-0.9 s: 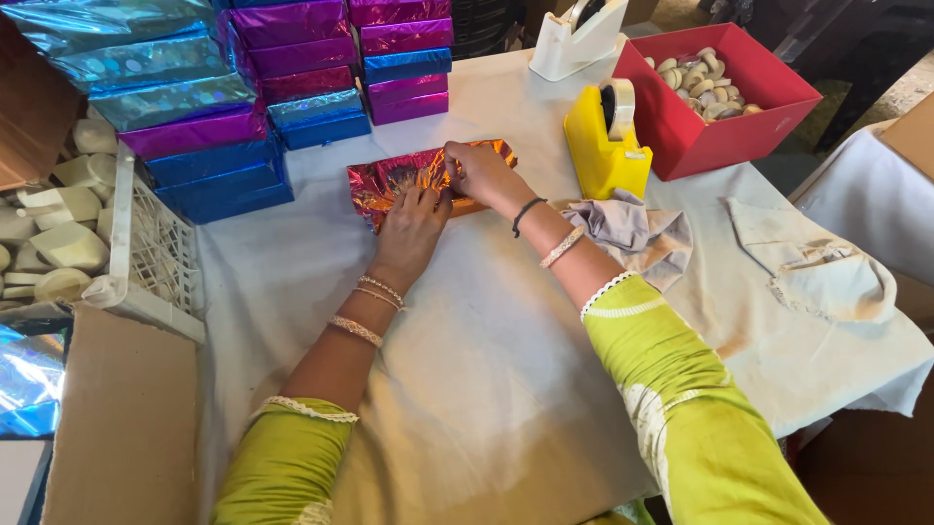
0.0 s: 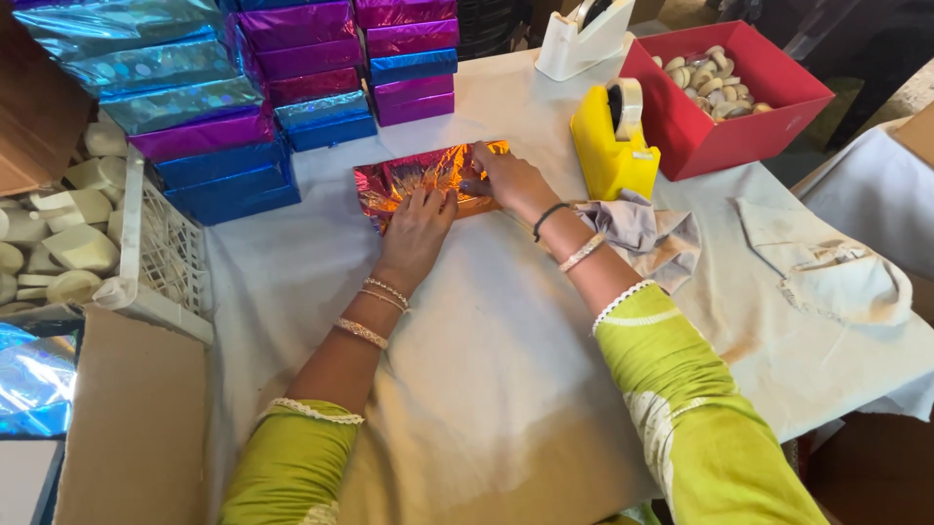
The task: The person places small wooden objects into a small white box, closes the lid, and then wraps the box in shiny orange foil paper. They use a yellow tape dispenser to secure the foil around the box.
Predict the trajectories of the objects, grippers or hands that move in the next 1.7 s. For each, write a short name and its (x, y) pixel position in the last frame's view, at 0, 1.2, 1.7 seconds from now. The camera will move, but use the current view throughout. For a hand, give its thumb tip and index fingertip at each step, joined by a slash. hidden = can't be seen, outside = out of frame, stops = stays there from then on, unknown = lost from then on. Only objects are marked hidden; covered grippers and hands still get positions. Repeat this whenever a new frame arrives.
box wrapped in shiny orange foil: (433, 182) (422, 182) (430, 137)
left hand: (437, 220)/(449, 193) (428, 182)/(395, 152) (444, 145)/(381, 82)
right hand: (463, 186)/(481, 164) (451, 180)/(463, 196) (455, 154)/(473, 112)

